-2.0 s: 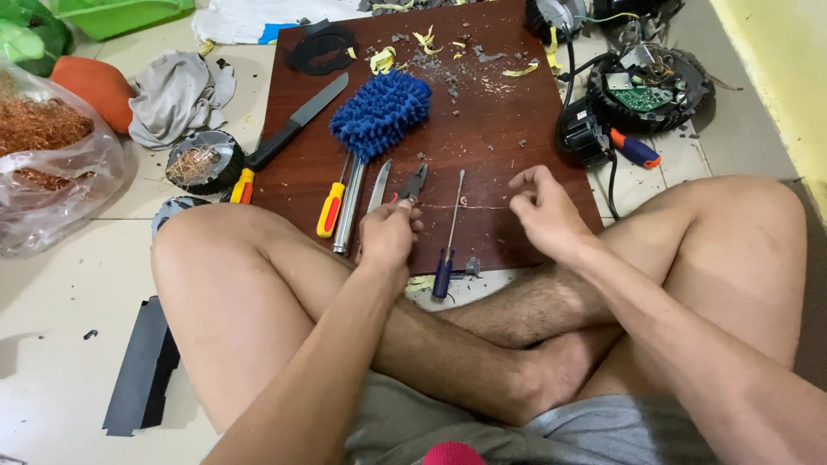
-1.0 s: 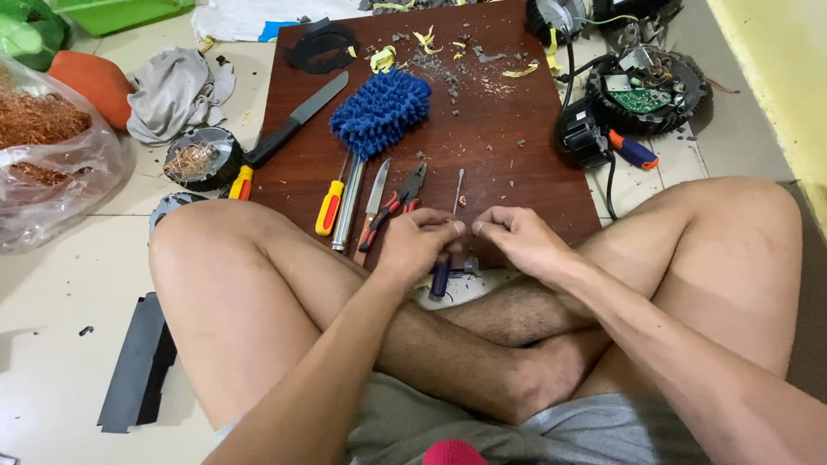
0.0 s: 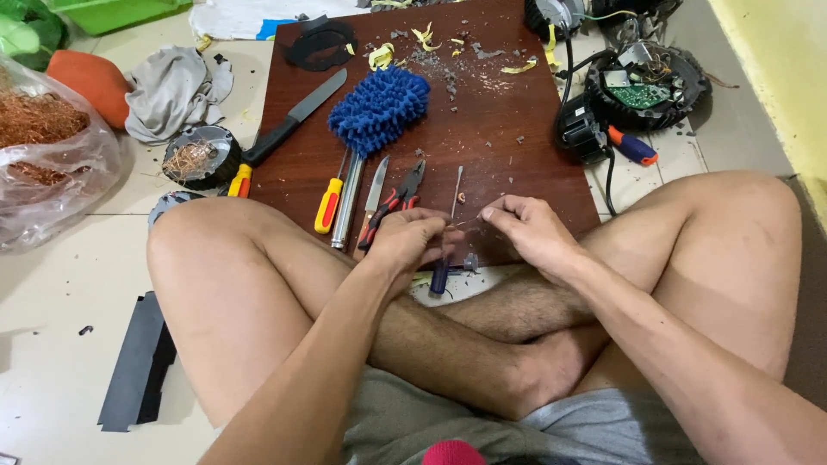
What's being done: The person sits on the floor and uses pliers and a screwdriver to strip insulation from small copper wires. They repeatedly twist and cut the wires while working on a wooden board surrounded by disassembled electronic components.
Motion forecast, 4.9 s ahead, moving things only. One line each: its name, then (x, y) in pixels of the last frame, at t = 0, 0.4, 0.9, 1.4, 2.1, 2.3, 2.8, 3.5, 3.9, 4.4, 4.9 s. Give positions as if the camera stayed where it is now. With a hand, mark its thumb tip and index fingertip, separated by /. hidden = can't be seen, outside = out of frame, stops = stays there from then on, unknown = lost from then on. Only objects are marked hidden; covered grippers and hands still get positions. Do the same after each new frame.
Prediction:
thin copper wire strands: (465, 223) (455, 227) (471, 226) (465, 216) (462, 213) (456, 230) (476, 205) (462, 213) (457, 215) (448, 209) (429, 203)
left hand: (440, 229)/(444, 216) (435, 215)/(434, 204) (461, 237)/(459, 218) (462, 223)/(453, 210) (454, 215)/(445, 207) (447, 243)/(453, 231) (446, 235)/(444, 222) (453, 217)/(444, 209) (453, 218)/(444, 206) (441, 209)/(434, 200) (412, 202)/(404, 197)
right hand: (491, 215)/(484, 221) (492, 228)/(481, 227) (506, 189)/(507, 190) (459, 228)/(464, 230) (478, 220)/(469, 225) (473, 221)/(468, 231) (510, 185)/(504, 199) (470, 223)/(467, 220) (481, 224)/(480, 226) (474, 233)/(478, 234) (543, 194)/(537, 176)

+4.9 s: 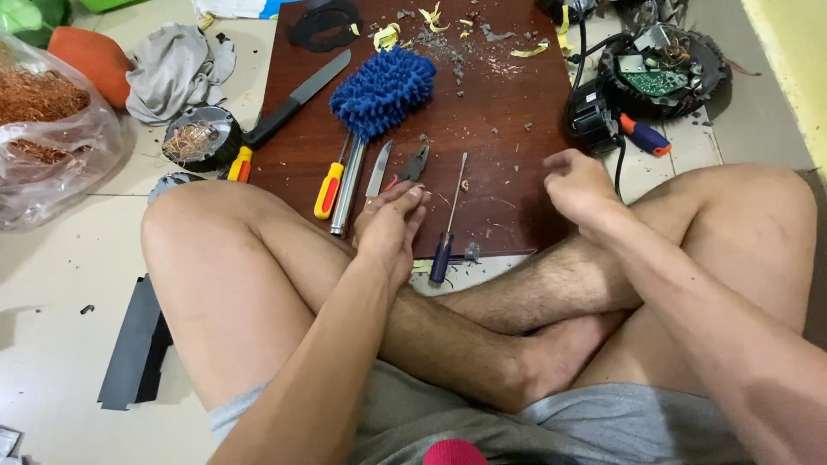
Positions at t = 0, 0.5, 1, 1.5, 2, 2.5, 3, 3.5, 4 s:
thin copper wire strands: (433, 192) (416, 180) (410, 174) (426, 148) (425, 151) (405, 166) (351, 153) (362, 156) (383, 157)
left hand: (416, 191)/(407, 185) (395, 181)/(389, 177) (393, 176)/(386, 170) (410, 156)/(402, 148) (411, 155)/(405, 149) (393, 170)/(384, 164) (332, 153)/(326, 149) (353, 161)/(348, 158) (374, 170)/(370, 167)
right hand: (550, 185)/(545, 167) (571, 170)/(566, 159) (555, 210)/(539, 195) (596, 188)/(593, 183) (647, 179)/(599, 211) (609, 194)/(623, 191) (426, 258)/(417, 254) (412, 239)/(411, 238) (400, 103)/(398, 109)

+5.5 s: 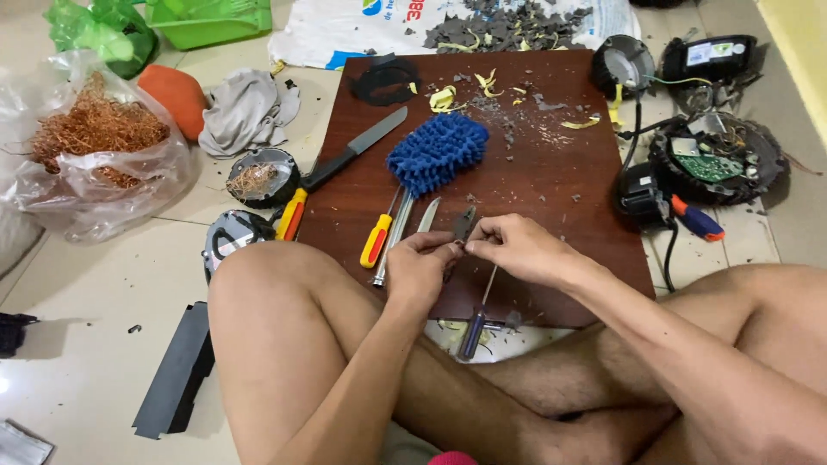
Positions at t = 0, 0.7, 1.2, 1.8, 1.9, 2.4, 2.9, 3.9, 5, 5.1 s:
thin copper wire strands: (463, 243) (485, 255) (475, 249) (472, 247) (474, 249) (462, 235) (480, 247) stops
left hand: (458, 250)/(452, 238) (478, 259)/(470, 245) (469, 256)/(463, 244) (467, 251)/(462, 240) (468, 258)/(462, 246) (454, 238)/(447, 230) (471, 251)/(473, 246) (484, 252)/(484, 252) (467, 256)/(469, 252) (460, 247)/(463, 243)
right hand: (472, 250)/(473, 254) (521, 253)/(511, 255) (520, 269)/(518, 261) (492, 276)/(487, 254) (489, 266)/(479, 256) (573, 238)/(566, 242) (537, 251)/(552, 239) (494, 238)/(498, 268) (502, 243)/(508, 262) (500, 246)/(509, 266)

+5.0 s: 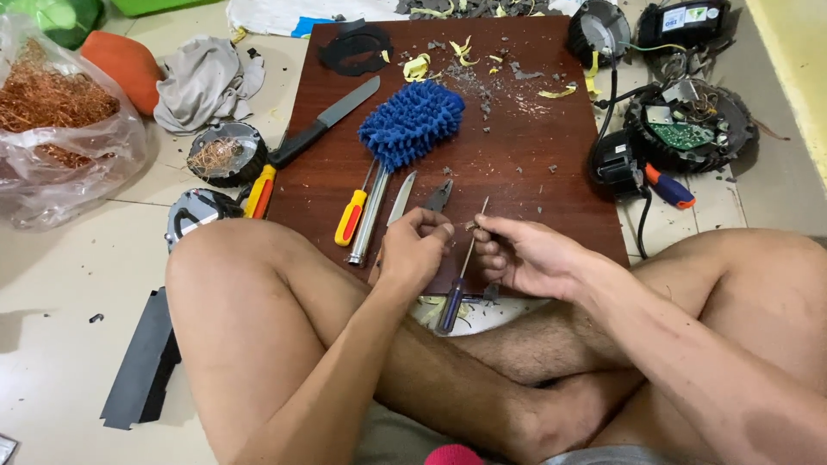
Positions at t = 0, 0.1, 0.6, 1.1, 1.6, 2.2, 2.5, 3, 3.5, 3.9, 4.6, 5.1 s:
thin copper wire strands: (465, 227) (462, 225) (473, 231) (425, 210) (457, 225) (443, 225) (427, 223) (441, 224) (434, 225) (439, 228) (430, 222) (461, 246)
left hand: (445, 232)/(447, 228) (438, 222)/(441, 219) (472, 241)/(469, 230) (416, 210)/(419, 209) (452, 227)/(454, 227) (439, 226)/(443, 231) (423, 224)/(428, 232) (434, 225)/(437, 228) (426, 226)/(432, 232) (432, 229)/(437, 236) (423, 224)/(428, 229) (459, 250)/(462, 257)
right hand: (479, 217)/(485, 235) (476, 219)/(485, 239) (472, 221)/(488, 240) (531, 209)/(534, 220) (506, 210)/(502, 225) (515, 246)/(511, 260) (533, 240)/(519, 242) (501, 241)/(499, 263) (507, 235)/(511, 230) (505, 262)/(504, 268) (544, 227)/(536, 225) (484, 266)/(486, 251)

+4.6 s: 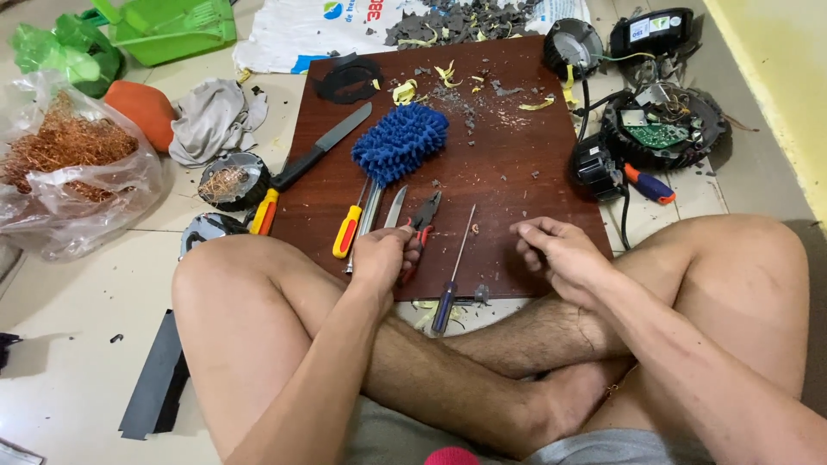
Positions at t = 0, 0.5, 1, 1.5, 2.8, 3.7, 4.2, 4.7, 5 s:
thin copper wire strands: (415, 230) (445, 251) (415, 230) (413, 232) (422, 240) (513, 250) (470, 244) (460, 280) hidden
left hand: (408, 231)/(413, 237) (444, 254)/(447, 261) (409, 233)/(417, 239) (405, 234)/(410, 240) (408, 241)/(399, 235) (505, 256)/(509, 267) (471, 219)/(474, 241) (459, 259)/(484, 257) (472, 260)/(487, 257)
right hand: (523, 227)/(517, 225) (468, 268)/(471, 253) (512, 219)/(506, 226) (576, 167)/(563, 164) (528, 191)/(524, 204) (532, 214)/(522, 228) (469, 242)/(482, 293) (443, 299)/(441, 273) (445, 276)/(457, 280)

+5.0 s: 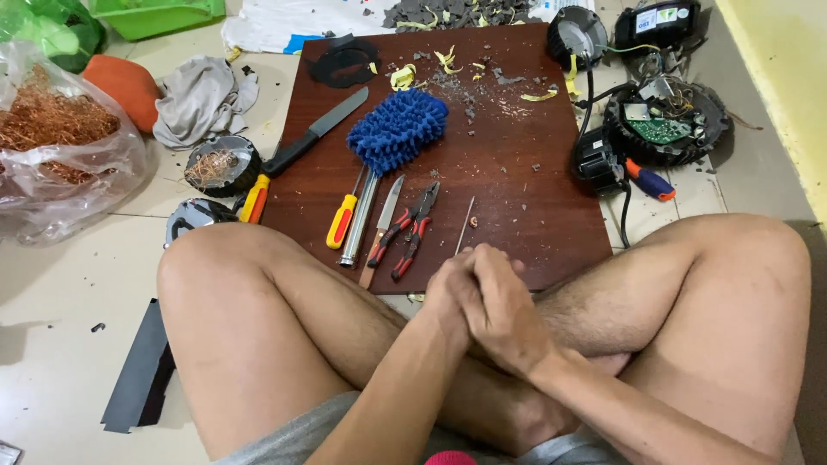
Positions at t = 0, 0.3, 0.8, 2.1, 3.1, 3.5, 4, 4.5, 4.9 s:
small gray fragment with copper wire: hidden hidden hidden (438, 194) (485, 256) (485, 259) (489, 266) (492, 262) (480, 249)
left hand: (475, 256)/(490, 253) (467, 251)/(481, 253) (419, 240)/(431, 249) (379, 206)/(372, 195) (477, 271)/(479, 257) (476, 265)/(477, 256) (484, 271)/(482, 268) (478, 266)/(477, 263) (464, 245)/(465, 244)
right hand: (449, 274)/(461, 279) (468, 242)/(477, 252) (423, 284)/(422, 251) (428, 206)/(429, 202) (500, 241)/(499, 242) (490, 250)/(489, 251) (499, 247)/(496, 247) (513, 239)/(515, 240) (504, 236)/(507, 239)

